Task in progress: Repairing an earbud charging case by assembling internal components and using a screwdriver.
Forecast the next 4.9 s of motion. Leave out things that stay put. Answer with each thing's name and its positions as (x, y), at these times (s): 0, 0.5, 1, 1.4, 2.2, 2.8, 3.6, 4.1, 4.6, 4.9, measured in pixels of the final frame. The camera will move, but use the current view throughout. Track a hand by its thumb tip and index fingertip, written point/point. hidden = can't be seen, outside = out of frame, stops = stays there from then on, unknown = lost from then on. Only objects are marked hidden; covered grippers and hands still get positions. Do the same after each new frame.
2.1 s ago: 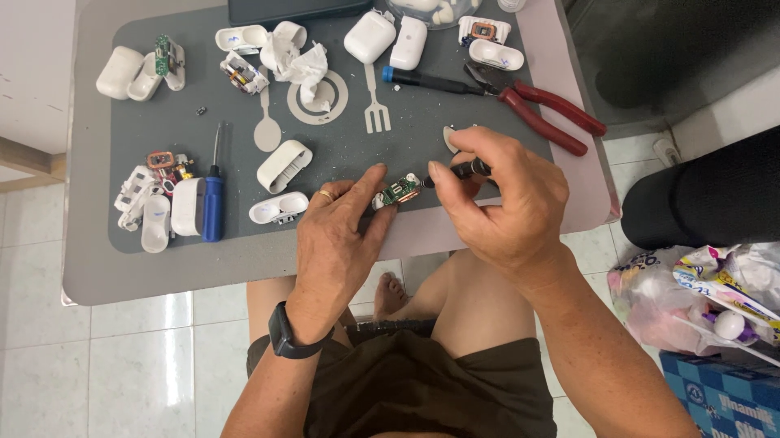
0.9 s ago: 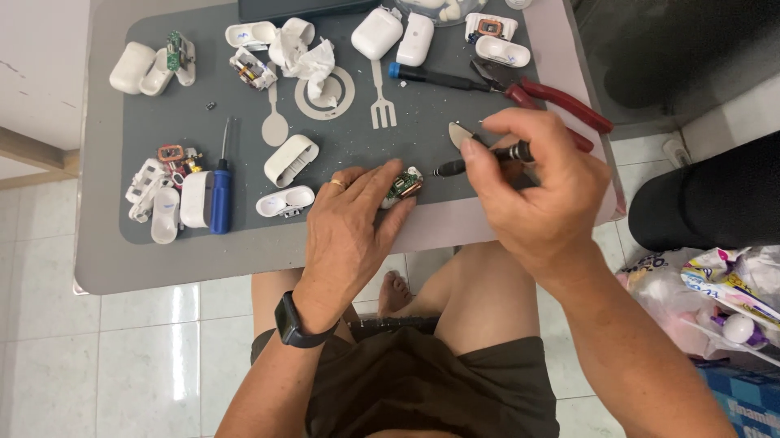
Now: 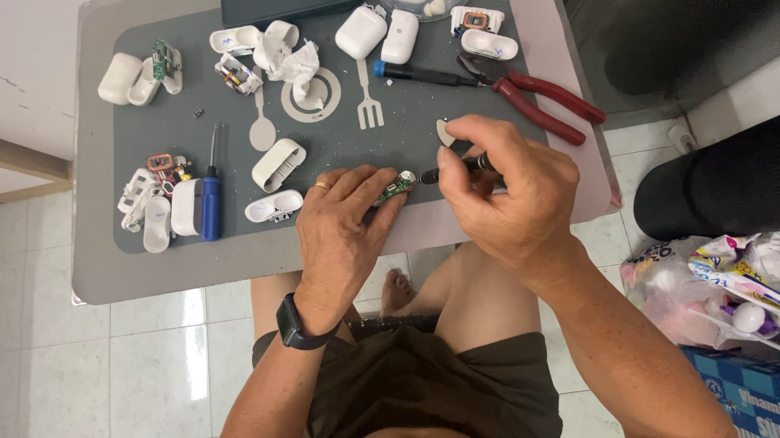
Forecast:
white earbud case inner assembly with green circuit board: (395, 187) (393, 187) (386, 191) (388, 192) (385, 191) (387, 201) (388, 197) (382, 193) stops
black precision screwdriver: (455, 169) (449, 167) hidden hidden (402, 157) hidden hidden hidden hidden hidden
left hand: (402, 193)/(394, 175) (399, 192)/(391, 175) (400, 193)/(393, 174) (396, 202)/(388, 170) (388, 201)/(378, 174) (394, 204)/(391, 176) (394, 202)/(392, 177) (392, 194)/(391, 171) (374, 206)/(368, 224) (376, 201)/(365, 223)
right hand: (455, 143)/(455, 133) (426, 139)/(430, 143) (402, 149)/(396, 147) (396, 138)/(385, 133) (387, 140)/(367, 120) (396, 165)/(374, 106) (396, 164)/(372, 129) (401, 153)/(371, 111) (407, 166)/(373, 142) (414, 170)/(358, 117)

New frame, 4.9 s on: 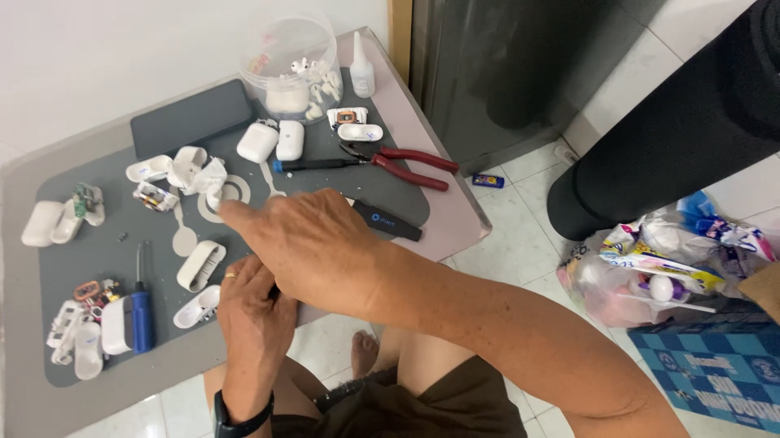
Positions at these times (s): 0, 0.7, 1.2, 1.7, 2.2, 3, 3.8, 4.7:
black precision screwdriver: hidden hidden (291, 225) (292, 227) (297, 225) (352, 220) (329, 215) (329, 215)
left hand: (287, 276)/(280, 297) (291, 266)/(284, 250) (292, 267)/(283, 249) (290, 268)/(279, 250) (291, 268)/(280, 251) (295, 250)/(289, 248) (260, 222)/(258, 232) (261, 273)/(250, 250)
right hand: (296, 245)/(239, 216) (272, 231)/(239, 200) (272, 237)/(235, 204) (267, 236)/(231, 203) (286, 231)/(223, 198) (337, 220)/(330, 161) (325, 286)/(320, 275) (283, 257)/(281, 233)

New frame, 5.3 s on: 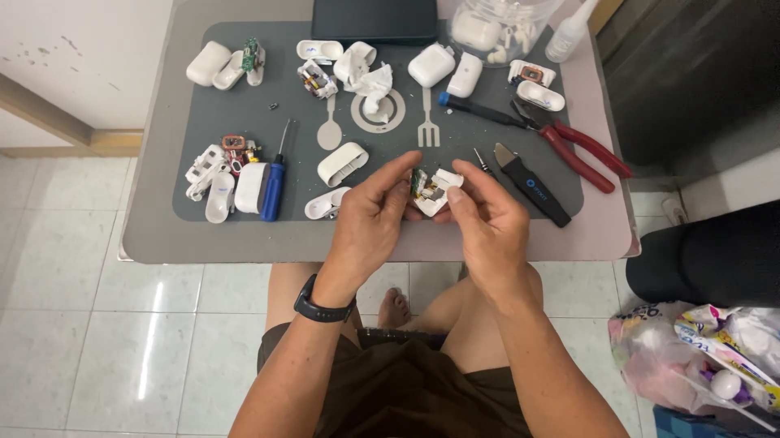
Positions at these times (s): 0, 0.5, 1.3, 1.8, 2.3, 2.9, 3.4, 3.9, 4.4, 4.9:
left hand: (402, 184)/(416, 153) (419, 196)/(413, 158) (416, 203)/(419, 152) (412, 203)/(412, 152) (413, 200)/(412, 151) (414, 201)/(412, 154) (415, 202)/(411, 154) (417, 203)/(410, 156) (430, 203)/(429, 183) (430, 198)/(430, 181)
right hand: (453, 192)/(459, 164) (456, 194)/(459, 165) (462, 196)/(459, 168) (463, 197)/(460, 168) (465, 197)/(462, 168) (465, 197)/(462, 168) (462, 199)/(462, 170) (454, 204)/(461, 170) (444, 206)/(456, 178) (447, 204)/(458, 177)

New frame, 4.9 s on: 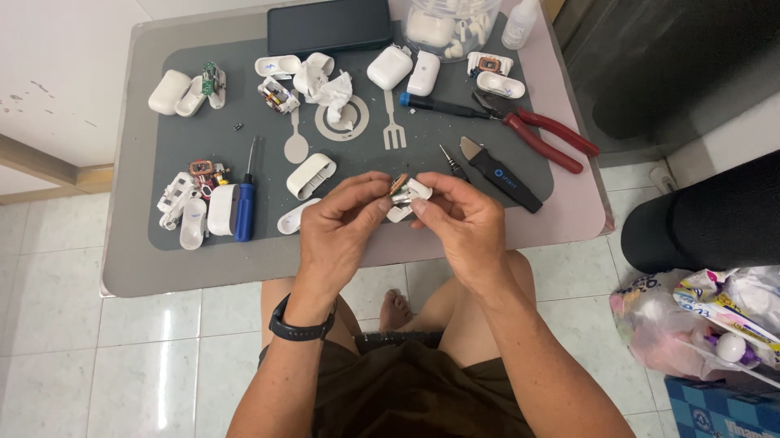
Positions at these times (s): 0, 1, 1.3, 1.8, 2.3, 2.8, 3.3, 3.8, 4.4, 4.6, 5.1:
white earbud case inner assembly with green circuit board: (408, 196) (412, 198) (409, 195) (416, 195) (411, 197) (423, 198) (411, 200) (415, 201) (412, 207) (413, 214) (413, 217)
left hand: (392, 202)/(391, 186) (397, 211)/(393, 178) (389, 197)/(380, 176) (404, 214)/(401, 195) (390, 197)/(388, 178) (405, 213)/(408, 179) (383, 195)/(392, 179) (394, 203)/(397, 185) (401, 207)/(394, 194) (402, 213)/(399, 198) (407, 216)/(400, 188)
right hand: (413, 205)/(421, 177) (422, 203)/(426, 176) (421, 203)/(426, 178) (428, 201)/(432, 173) (424, 204)/(429, 177) (432, 201)/(432, 173) (429, 201)/(429, 174) (439, 202)/(433, 172) (436, 214)/(429, 183) (434, 220)/(427, 188) (433, 224)/(423, 192)

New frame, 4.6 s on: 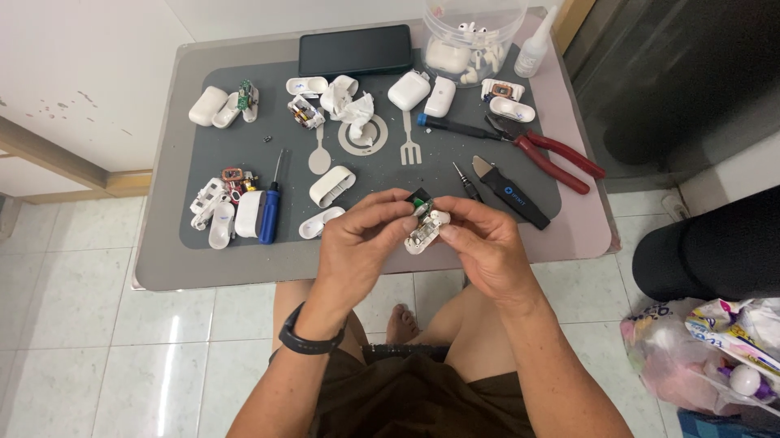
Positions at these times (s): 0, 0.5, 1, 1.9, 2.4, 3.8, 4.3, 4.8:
white earbud case inner assembly with green circuit board: (425, 224) (425, 228) (419, 220) (420, 217) (415, 219) stops
left hand: (416, 223)/(413, 209) (420, 226)/(414, 200) (413, 219)/(410, 202) (409, 223)/(409, 206) (406, 218)/(406, 207) (404, 216)/(397, 213) stops
right hand: (445, 231)/(439, 201) (444, 235)/(435, 205) (437, 225)/(436, 200) (429, 213)/(431, 198) (422, 217)/(426, 200) stops

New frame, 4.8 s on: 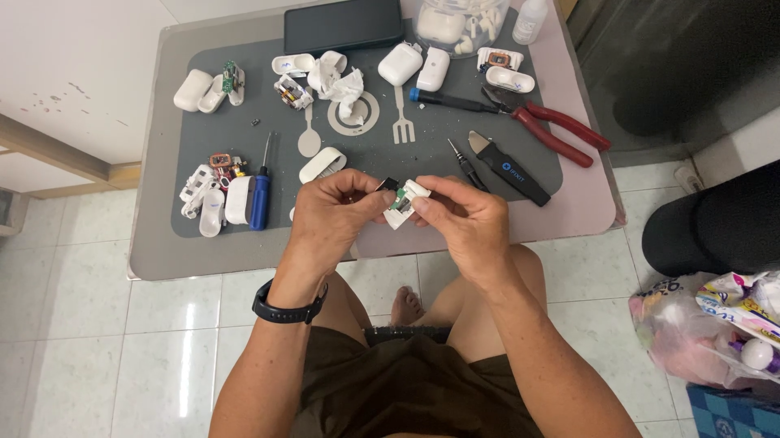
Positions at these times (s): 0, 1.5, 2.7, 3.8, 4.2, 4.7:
white earbud case inner assembly with green circuit board: (403, 202) (410, 200) (411, 200) (394, 226) (398, 224) (396, 214)
left hand: (394, 197)/(388, 198) (395, 199)/(403, 196) (414, 218)/(404, 187) (309, 225)/(304, 206) (389, 238)/(391, 206) (391, 226)/(391, 208)
right hand: (415, 202)/(419, 182) (422, 199)/(426, 177) (420, 213)/(431, 185) (411, 233)/(404, 219) (412, 231)/(408, 219) (475, 214)/(491, 189)

